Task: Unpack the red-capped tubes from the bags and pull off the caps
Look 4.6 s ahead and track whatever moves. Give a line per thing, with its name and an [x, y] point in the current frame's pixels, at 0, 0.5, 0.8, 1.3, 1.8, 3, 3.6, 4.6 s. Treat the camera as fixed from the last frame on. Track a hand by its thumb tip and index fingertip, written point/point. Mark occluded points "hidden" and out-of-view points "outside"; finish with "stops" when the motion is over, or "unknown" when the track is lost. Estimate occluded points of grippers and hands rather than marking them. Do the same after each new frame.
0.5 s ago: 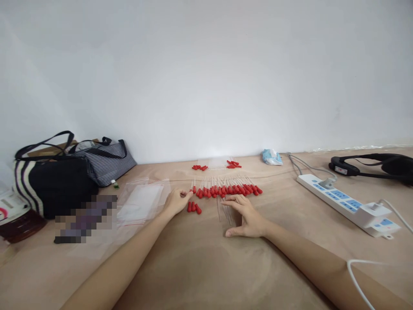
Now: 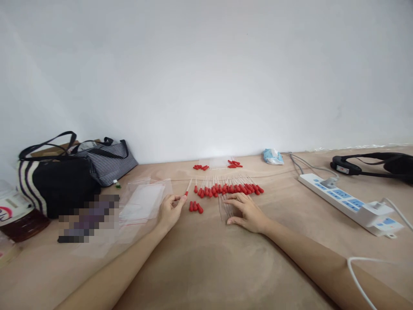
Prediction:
red rubber cap: [186, 195] [206, 213] [212, 218] [214, 221] [214, 222] [186, 206] [186, 206] hidden
clear glass tube: [189, 185] [220, 209] [224, 217] [222, 221] [222, 221] [228, 210] hidden hidden
red rubber cap: [196, 189] [196, 189] [196, 189] [196, 189] [196, 189] [196, 189] [194, 190] [198, 206]
clear glass tube: hidden hidden hidden hidden hidden [195, 182] [195, 182] [214, 201]
left hand: [185, 196]/[184, 201] [203, 214]/[203, 215] [209, 219]/[210, 218] [214, 222]/[216, 224] [212, 222]/[213, 229] [188, 193]/[185, 195] [194, 187]/[191, 193] [199, 207]/[201, 208]
right hand: [227, 224]/[224, 203] [227, 215]/[224, 196] [223, 218]/[219, 215] [223, 221]/[219, 221] [224, 223]/[221, 222] [232, 206]/[228, 207] [234, 207]/[227, 203] [237, 203]/[228, 201]

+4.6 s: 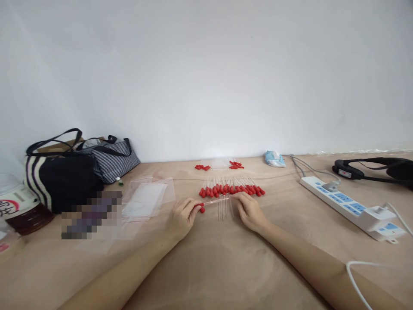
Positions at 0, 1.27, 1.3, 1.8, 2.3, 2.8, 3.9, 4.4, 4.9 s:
red rubber cap: [200, 205] [214, 222] [214, 221] [190, 202] [182, 200] [185, 207] [184, 206] hidden hidden
clear glass tube: [216, 201] [222, 222] [222, 222] [232, 202] [233, 207] [231, 208] hidden hidden hidden
red rubber cap: hidden hidden hidden [201, 192] [201, 192] [201, 192] [198, 189] [208, 214] [214, 218]
clear glass tube: hidden hidden hidden hidden hidden hidden [201, 182] [219, 210] [223, 218]
left hand: [200, 207]/[203, 207] [213, 221]/[215, 225] [213, 221]/[215, 225] [190, 201]/[193, 198] [190, 199]/[188, 201] [186, 197]/[186, 199] [199, 187]/[195, 193] [205, 217]/[206, 220] [214, 221]/[217, 214]
right hand: [238, 204]/[229, 201] [227, 220]/[222, 220] [227, 220]/[223, 220] [238, 205]/[232, 201] [241, 205]/[237, 205] [234, 204]/[232, 203] [235, 203]/[234, 204] [227, 218]/[222, 205] [224, 219]/[223, 219]

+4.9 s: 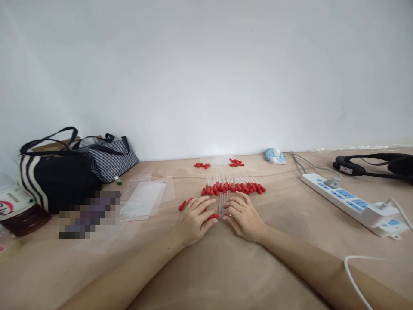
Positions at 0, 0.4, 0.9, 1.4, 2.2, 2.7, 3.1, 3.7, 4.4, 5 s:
red rubber cap: [214, 216] [215, 219] [195, 207] [173, 199] [181, 205] hidden hidden hidden hidden hidden
clear glass tube: [223, 216] [224, 219] [235, 206] [231, 202] [234, 204] [233, 202] hidden hidden hidden hidden
red rubber cap: hidden hidden [203, 192] [203, 192] [203, 192] [200, 193] [197, 194] [214, 218] [215, 222] [173, 195]
clear glass tube: hidden hidden hidden hidden hidden hidden [208, 186] [224, 216] [222, 222] [232, 200]
left hand: [214, 219]/[217, 212] [215, 219]/[216, 220] [199, 211]/[203, 209] [183, 199]/[178, 199] [183, 196]/[182, 197] [214, 193]/[214, 192] [199, 197]/[198, 194] [210, 222]/[215, 218] [212, 222]/[215, 224] [177, 195]/[174, 191]
right hand: [225, 217]/[223, 217] [224, 219]/[221, 219] [241, 208]/[236, 205] [238, 199]/[232, 199] [237, 198]/[234, 199] [237, 200]/[235, 201] [235, 205]/[230, 198] [224, 219]/[221, 218] [227, 222]/[221, 221] [236, 199]/[228, 196]

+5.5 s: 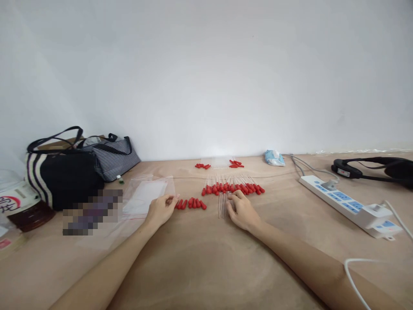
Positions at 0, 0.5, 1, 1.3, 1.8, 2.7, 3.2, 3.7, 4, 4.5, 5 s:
red rubber cap: hidden [209, 191] [217, 180] [210, 210] [213, 219] [183, 195] [176, 201] stops
clear glass tube: hidden hidden [226, 176] [223, 206] [223, 219] [232, 201] [230, 206] hidden hidden hidden hidden
red rubber cap: hidden hidden hidden hidden hidden hidden hidden [206, 190] [205, 188] [212, 210] [214, 217]
clear glass tube: hidden hidden hidden hidden hidden hidden hidden hidden [209, 181] [224, 209] [222, 217]
left hand: [178, 196]/[177, 201] [214, 193]/[212, 191] [219, 182]/[218, 184] [207, 211]/[207, 210] [216, 223]/[218, 214] [184, 198]/[187, 193] [187, 199]/[183, 196] [213, 195]/[210, 191] [208, 188]/[208, 188] [207, 213]/[210, 211] [214, 219]/[216, 220]
right hand: [230, 203]/[226, 202] [240, 202]/[237, 203] [240, 200]/[237, 197] [231, 206]/[228, 193] [224, 220]/[219, 218] [237, 202]/[230, 195] [231, 201]/[225, 202] [222, 212]/[222, 207] [229, 203]/[227, 201] [225, 213]/[220, 203] [224, 219]/[219, 218]

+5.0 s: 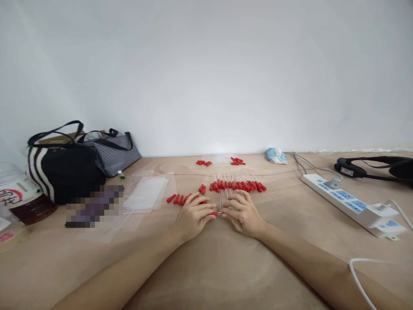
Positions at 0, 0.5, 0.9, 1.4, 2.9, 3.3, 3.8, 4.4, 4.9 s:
red rubber cap: [214, 214] [197, 198] [173, 191] hidden hidden hidden hidden hidden hidden
clear glass tube: [223, 214] [233, 205] [239, 196] [236, 202] hidden hidden hidden hidden hidden
red rubber cap: [201, 189] [201, 189] [201, 189] [201, 189] [213, 214] [213, 218] [211, 217] [176, 195] hidden
clear glass tube: hidden hidden hidden hidden [223, 213] [222, 217] [222, 218] [239, 195] [235, 202]
left hand: [215, 216]/[217, 216] [201, 208]/[206, 210] [176, 194]/[175, 187] [193, 191]/[190, 192] [214, 217]/[216, 212] [212, 218]/[211, 221] [207, 215]/[209, 220] [181, 195]/[175, 194] [204, 187]/[198, 192]
right hand: [224, 215]/[220, 214] [235, 208]/[230, 207] [246, 200]/[237, 194] [238, 201]/[236, 203] [225, 215]/[221, 213] [226, 218]/[225, 217] [230, 217]/[228, 216] [244, 195]/[239, 195] [236, 198]/[232, 197]

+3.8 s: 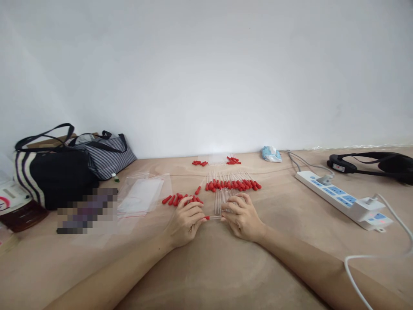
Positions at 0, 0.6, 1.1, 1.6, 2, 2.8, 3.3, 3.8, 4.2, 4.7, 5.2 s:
red rubber cap: [206, 218] [172, 197] hidden hidden hidden hidden hidden hidden hidden hidden hidden
clear glass tube: [217, 218] [235, 194] [230, 202] hidden hidden hidden hidden hidden hidden hidden hidden
red rubber cap: [197, 191] [197, 191] [198, 190] [192, 185] [202, 214] [207, 220] [175, 194] [170, 198] hidden hidden hidden
clear glass tube: [202, 183] [202, 183] [202, 182] [199, 176] [215, 211] [216, 219] [231, 199] [239, 203] hidden hidden hidden
red-capped glass tube: hidden hidden hidden hidden hidden hidden hidden hidden [207, 185] [206, 180] [211, 211]
left hand: [203, 216]/[204, 221] [176, 197]/[170, 196] [200, 188]/[194, 193] [195, 186]/[193, 191] [204, 215]/[202, 215] [209, 220]/[212, 219] [181, 192]/[182, 188] [182, 192]/[177, 189] [197, 193]/[195, 193] [208, 183]/[206, 185] [201, 215]/[202, 213]
right hand: [225, 217]/[224, 216] [239, 195]/[235, 195] [231, 198]/[228, 197] [236, 194]/[234, 191] [220, 217]/[216, 206] [220, 219]/[221, 219] [235, 201]/[229, 199] [245, 199]/[241, 200] [239, 199]/[236, 202] [241, 197]/[238, 198] [222, 214]/[219, 205]

